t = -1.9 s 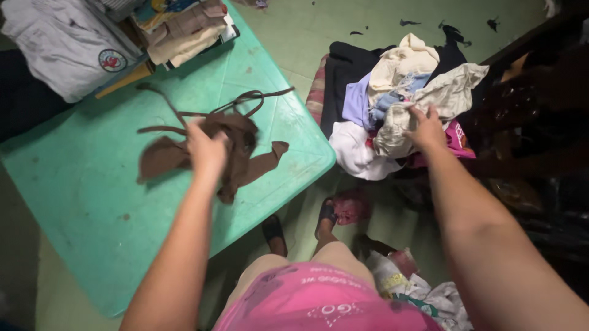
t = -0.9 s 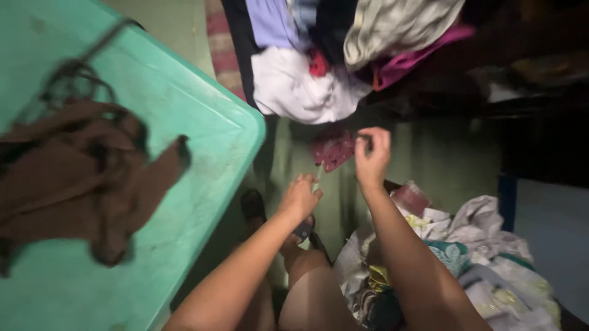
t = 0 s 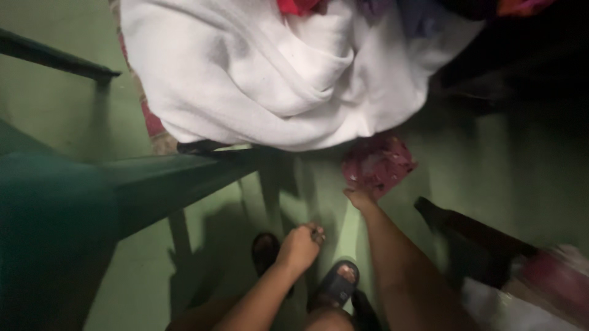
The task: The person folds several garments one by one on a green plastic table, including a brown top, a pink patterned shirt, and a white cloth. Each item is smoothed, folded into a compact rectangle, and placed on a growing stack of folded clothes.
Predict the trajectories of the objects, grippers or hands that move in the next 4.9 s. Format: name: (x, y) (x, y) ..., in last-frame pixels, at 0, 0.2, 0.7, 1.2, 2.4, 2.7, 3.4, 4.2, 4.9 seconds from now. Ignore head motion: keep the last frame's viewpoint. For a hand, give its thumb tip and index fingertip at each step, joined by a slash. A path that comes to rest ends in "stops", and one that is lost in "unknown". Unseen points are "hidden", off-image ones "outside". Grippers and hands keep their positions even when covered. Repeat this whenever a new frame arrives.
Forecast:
pink patterned shirt: (377, 164) (382, 166) (439, 188) hidden hidden hidden hidden hidden hidden
left hand: (323, 234)/(321, 229) (316, 232)/(315, 226) (353, 280)/(348, 255) unknown
right hand: (342, 188)/(348, 174) (343, 181)/(358, 172) (494, 247)/(505, 207) unknown

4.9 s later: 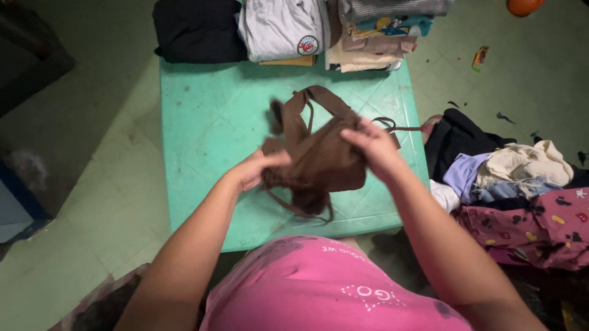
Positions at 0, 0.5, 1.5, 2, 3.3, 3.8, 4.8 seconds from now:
brown strappy top: (318, 161) (307, 145) (340, 159) (357, 164) (333, 165) (328, 171) (323, 160)
left hand: (289, 155)/(279, 144) (274, 106)/(289, 122) (287, 147)/(282, 139) (309, 155)/(311, 145) (320, 146)/(327, 143) (325, 150)/(321, 162) (322, 136)/(331, 127)
right hand: (347, 134)/(344, 122) (353, 136)/(354, 135) (381, 147)/(379, 134) (399, 153)/(393, 145) (356, 174)/(353, 142) (339, 174)/(336, 169) (340, 161)/(346, 153)

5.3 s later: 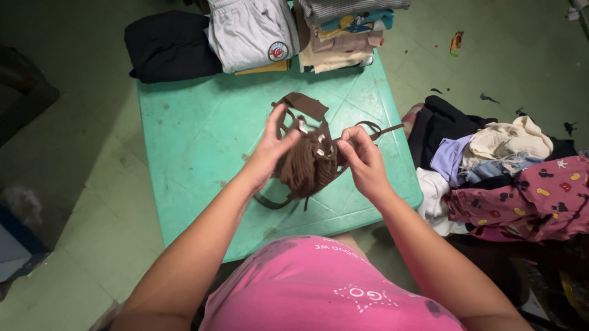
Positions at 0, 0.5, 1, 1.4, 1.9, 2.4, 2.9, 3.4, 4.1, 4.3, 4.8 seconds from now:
brown strappy top: (308, 158) (318, 169) (303, 166) (308, 160) (324, 146) (335, 104) (341, 152) (327, 158) (326, 152) (322, 146) (290, 60)
left hand: (294, 135)/(291, 114) (308, 161)/(307, 151) (288, 156)/(287, 129) (277, 146)/(280, 137) (296, 141)/(310, 122) (298, 59)/(337, 52) (324, 134)/(331, 132) (308, 136)/(310, 126) (316, 142)/(304, 112) (312, 136)/(296, 101) (258, 51)/(256, 16)
right hand: (340, 142)/(342, 142) (353, 147)/(345, 139) (340, 156)/(337, 150) (351, 141)/(353, 132) (368, 101)/(363, 94) (385, 133)/(367, 119) (371, 122)/(354, 125) (368, 159)/(363, 164) (377, 156)/(370, 165) (378, 165)/(371, 175) (472, 119)/(471, 125)

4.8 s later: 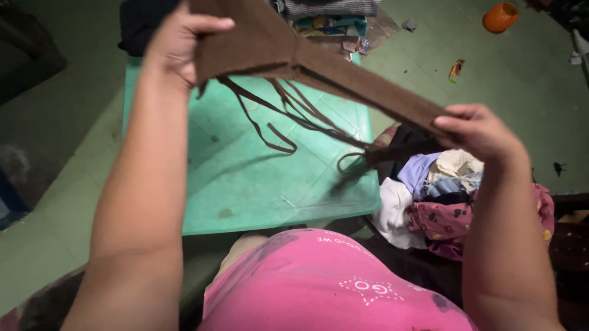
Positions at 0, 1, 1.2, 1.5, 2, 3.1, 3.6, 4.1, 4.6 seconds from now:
brown strappy top: (262, 41) (238, 167) (239, 170) (236, 169) (240, 157) (242, 172) stops
left hand: (226, 25)/outside (256, 200)/(260, 174) (263, 219)/(275, 194) (263, 225)/(272, 199) (255, 155)/(260, 145) (217, 133)/(221, 128) (229, 130)/(200, 116) (237, 142)/(231, 134) (229, 139)/(232, 131)
right hand: (439, 120)/(438, 126) (395, 201)/(396, 198) (409, 200)/(413, 192) (392, 174)/(389, 174) (253, 119)/(239, 114) (248, 200)/(262, 180) (250, 177)/(261, 162) (253, 174)/(258, 165) (261, 129)/(256, 119)

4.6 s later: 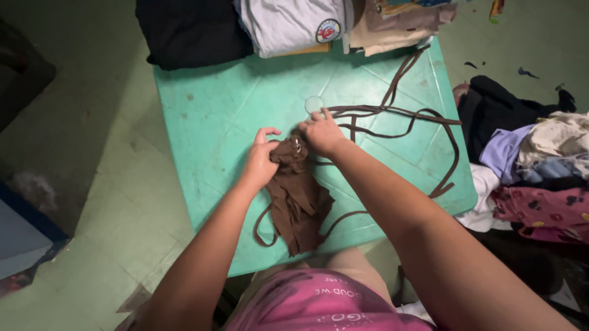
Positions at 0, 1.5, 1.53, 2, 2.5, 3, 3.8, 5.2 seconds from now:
left hand: (282, 159)/(284, 150) (316, 177)/(328, 158) (315, 177)/(326, 160) (293, 197)/(298, 190) (333, 227)/(314, 186) (296, 197)/(299, 197) (271, 202)/(273, 186) (275, 213)/(272, 218)
right hand: (310, 137)/(301, 126) (326, 186)/(328, 173) (327, 187)/(330, 175) (405, 191)/(398, 181) (360, 206)/(352, 196) (301, 147)/(288, 138) (317, 216)/(322, 194) (367, 238)/(355, 224)

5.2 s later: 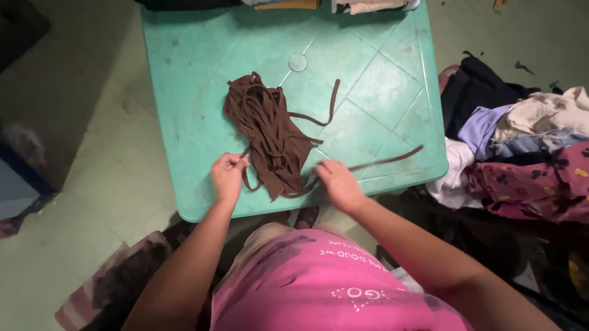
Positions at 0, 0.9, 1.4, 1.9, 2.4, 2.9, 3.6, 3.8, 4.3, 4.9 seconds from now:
brown strappy top: (271, 136) (284, 141) (282, 146) (275, 140) (276, 136) (266, 126) (270, 129) (272, 131) (276, 127) (280, 125)
left hand: (245, 157)/(242, 162) (231, 148)/(233, 141) (317, 120)/(316, 76) (265, 108)/(264, 90) (252, 117)/(256, 91) (250, 103)/(246, 99) (269, 108)/(269, 117) (279, 119)/(270, 124) (273, 108)/(259, 87) (271, 104)/(242, 94)
right hand: (329, 186)/(319, 171) (301, 221)/(291, 215) (352, 167)/(359, 160) (320, 139)/(314, 129) (267, 108)/(267, 96) (261, 134)/(271, 117) (263, 130)/(265, 123) (267, 136)/(267, 124) (279, 168)/(281, 141) (265, 171)/(278, 135)

